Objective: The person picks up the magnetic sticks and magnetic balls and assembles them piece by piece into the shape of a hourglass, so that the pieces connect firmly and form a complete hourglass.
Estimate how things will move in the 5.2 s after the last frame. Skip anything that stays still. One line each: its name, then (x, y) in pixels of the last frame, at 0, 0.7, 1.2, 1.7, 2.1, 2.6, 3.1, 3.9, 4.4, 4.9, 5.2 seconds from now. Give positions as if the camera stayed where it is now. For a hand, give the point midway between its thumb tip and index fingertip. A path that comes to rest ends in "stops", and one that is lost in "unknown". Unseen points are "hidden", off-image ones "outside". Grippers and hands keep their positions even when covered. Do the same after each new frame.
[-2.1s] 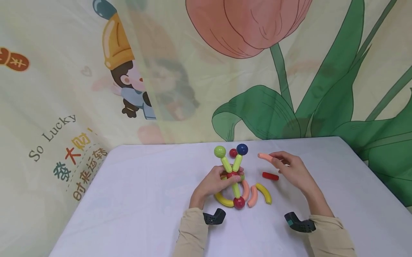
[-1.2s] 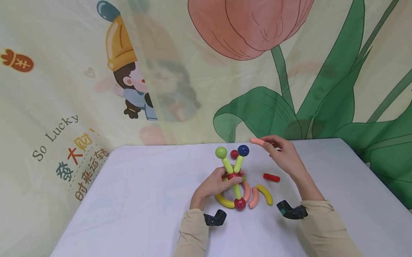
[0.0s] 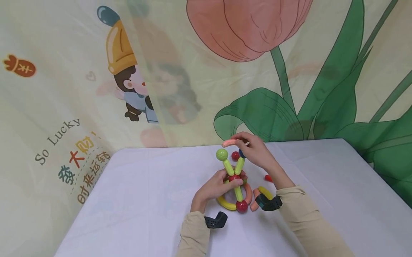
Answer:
magnetic stick-and-ball hourglass assembly: (236, 180) (235, 180) (235, 180) (233, 176) (232, 173) stops
pink curved magnetic stick: (231, 142) (231, 147) (229, 149) (225, 147) (222, 146) stops
short red magnetic stick: (268, 178) (268, 178) (268, 178) (268, 178) (268, 178) (268, 178) (271, 178) (267, 168) (264, 169) (258, 169) (254, 168)
left hand: (242, 181) (243, 179) (243, 180) (240, 174) (238, 169) (235, 168) stops
right hand: (231, 141) (230, 145) (230, 144) (247, 141) (256, 155) (267, 175) (270, 181) (266, 172) (263, 170) (257, 170) (253, 170)

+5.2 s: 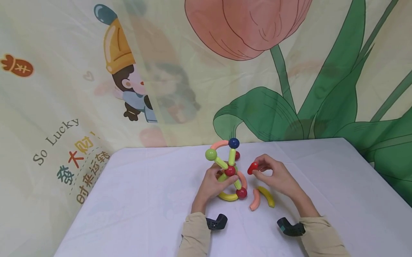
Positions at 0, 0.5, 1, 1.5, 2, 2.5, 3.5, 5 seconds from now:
short red magnetic stick: (253, 168) (246, 164) (241, 165) (238, 166) stops
red magnetic ball: (237, 156) (237, 156) (237, 156) (237, 156) (237, 156) (237, 156) (237, 156) (250, 158)
right hand: (253, 170) (247, 166) (242, 167) (238, 167) (238, 168) (242, 166) (240, 159) (245, 159)

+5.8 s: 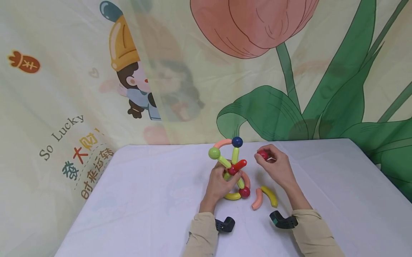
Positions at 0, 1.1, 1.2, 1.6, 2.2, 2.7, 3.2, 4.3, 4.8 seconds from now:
red magnetic ball: (262, 156) (261, 154) (260, 155) (253, 158) (249, 159) stops
right hand: (257, 154) (257, 155) (256, 156) (249, 161) (246, 162) (251, 161) (257, 166) (266, 194) (266, 190)

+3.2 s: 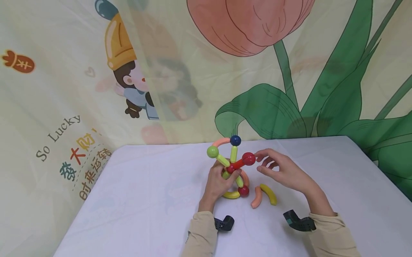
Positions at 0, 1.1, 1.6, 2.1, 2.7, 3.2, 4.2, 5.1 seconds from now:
yellow curved magnetic stick: (270, 193) (272, 193) (273, 189) (268, 180) (266, 168) (260, 159) (255, 154) (254, 151)
right hand: (255, 165) (265, 193) (265, 188) (261, 179) (259, 166) (257, 158) (254, 153) (253, 152)

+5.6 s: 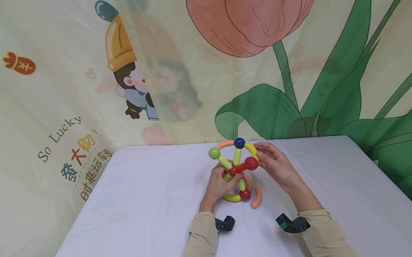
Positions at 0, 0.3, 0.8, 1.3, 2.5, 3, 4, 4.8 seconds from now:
short red magnetic stick: (240, 168) (240, 168) (241, 168) (240, 165) (240, 162) (239, 159) stops
red magnetic ball: (251, 163) (251, 163) (252, 163) (251, 159) (250, 155) (248, 153) (251, 150) (251, 149)
yellow curved magnetic stick: (254, 151) (254, 150) (253, 150) (250, 146) (247, 143) (244, 141) stops
pink curved magnetic stick: (259, 198) (259, 198) (259, 198) (259, 198) (258, 198) (257, 198) (255, 187) (250, 175)
left hand: (240, 170) (240, 169) (240, 170) (239, 168) (235, 161) (230, 159) stops
right hand: (255, 150) (256, 149) (256, 149) (256, 149) (255, 193) (254, 196) (254, 191) (251, 177)

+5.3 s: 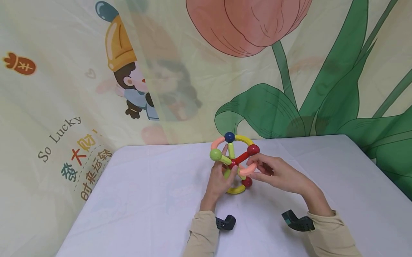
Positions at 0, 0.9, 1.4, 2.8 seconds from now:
pink curved magnetic stick: (248, 170) (245, 165) (241, 163) (234, 163)
right hand: (250, 172) (246, 169) (244, 167) (236, 166)

